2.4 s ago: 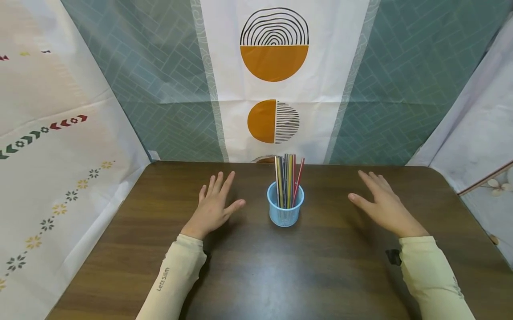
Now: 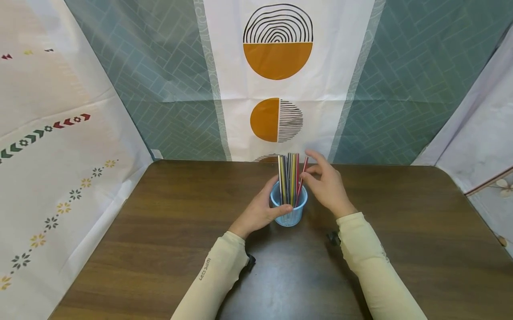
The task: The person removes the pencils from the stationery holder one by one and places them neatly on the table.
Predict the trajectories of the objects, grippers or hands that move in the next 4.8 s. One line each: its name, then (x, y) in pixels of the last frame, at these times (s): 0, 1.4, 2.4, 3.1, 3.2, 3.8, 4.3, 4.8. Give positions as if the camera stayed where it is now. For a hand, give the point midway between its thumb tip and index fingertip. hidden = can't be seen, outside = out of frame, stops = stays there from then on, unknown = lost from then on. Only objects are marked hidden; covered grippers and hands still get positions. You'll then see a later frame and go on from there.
red pencil: (301, 185) (317, 177) (331, 173) (337, 182) (335, 188) (332, 217) (335, 223) (339, 222)
right hand: (301, 163) (327, 151) (349, 148) (351, 157) (345, 161) (328, 188) (329, 196) (330, 194)

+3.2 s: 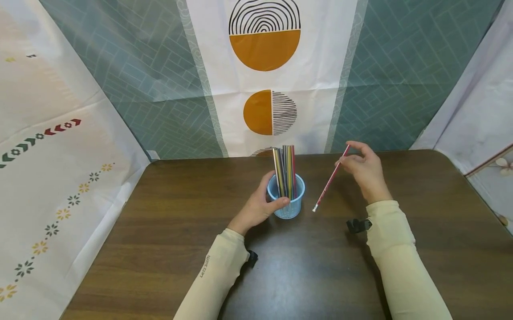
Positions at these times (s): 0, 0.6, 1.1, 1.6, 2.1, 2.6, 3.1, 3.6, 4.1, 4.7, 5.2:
red pencil: (331, 179) (330, 208) (333, 214) (337, 212) stops
red pencil: (293, 175) (293, 175) (293, 175) (293, 175) (293, 175) (293, 175) (293, 175) (295, 176) (298, 177) (305, 172) (309, 168)
right hand: (340, 151) (325, 179) (326, 186) (328, 185) (327, 184) (321, 168) (291, 165) (292, 168) (296, 168) (306, 165) (311, 159)

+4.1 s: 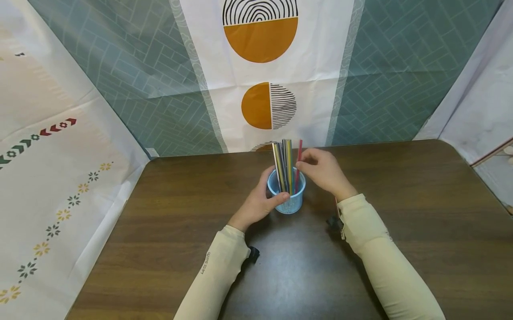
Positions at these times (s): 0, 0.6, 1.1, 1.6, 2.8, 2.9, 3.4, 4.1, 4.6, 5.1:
red pencil: (298, 172) (306, 167) (310, 163) (314, 161) (339, 160) (339, 161) (343, 183) (345, 197) (344, 200) (343, 202)
right hand: (296, 163) (306, 160) (311, 153) (319, 142) (353, 134) (354, 135) (344, 154) (341, 168) (340, 173) (337, 175)

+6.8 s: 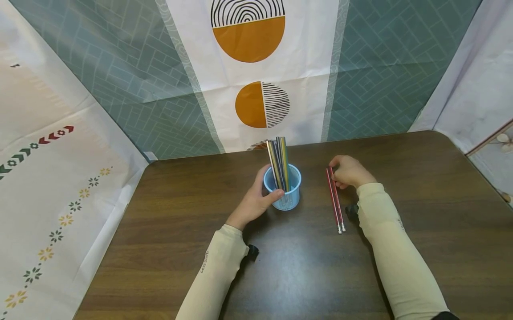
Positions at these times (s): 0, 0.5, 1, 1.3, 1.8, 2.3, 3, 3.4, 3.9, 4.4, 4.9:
right hand: (330, 172) (331, 172) (332, 173) (331, 173) (330, 174) (329, 173) (328, 175) (328, 175) (327, 175) (322, 159) (302, 150)

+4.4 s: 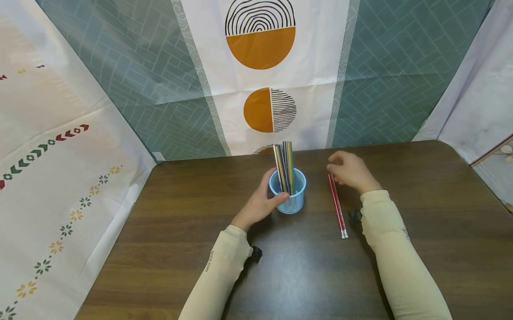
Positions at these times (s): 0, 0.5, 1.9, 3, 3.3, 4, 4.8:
yellow pencil: (292, 171) (292, 171) (298, 172) (311, 162) (311, 165) (310, 166) (318, 162)
right hand: (327, 164) (308, 155) (293, 170) (307, 155) (314, 146) (319, 141) (331, 136)

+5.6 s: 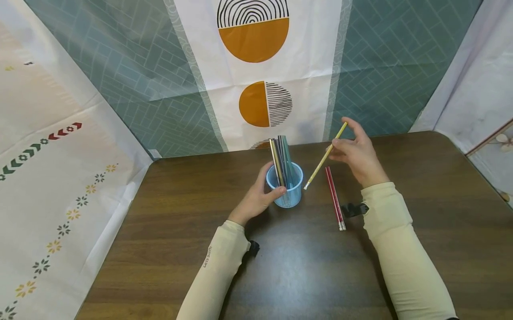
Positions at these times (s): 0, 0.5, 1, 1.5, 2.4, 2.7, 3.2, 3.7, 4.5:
yellow pencil: (325, 156) (331, 161) (332, 168) (333, 169) (346, 187) (346, 192) (345, 194) (344, 193) (338, 194)
right hand: (336, 129) (338, 133) (334, 139) (334, 140) (341, 161) (341, 167) (343, 170) (342, 168) (334, 169)

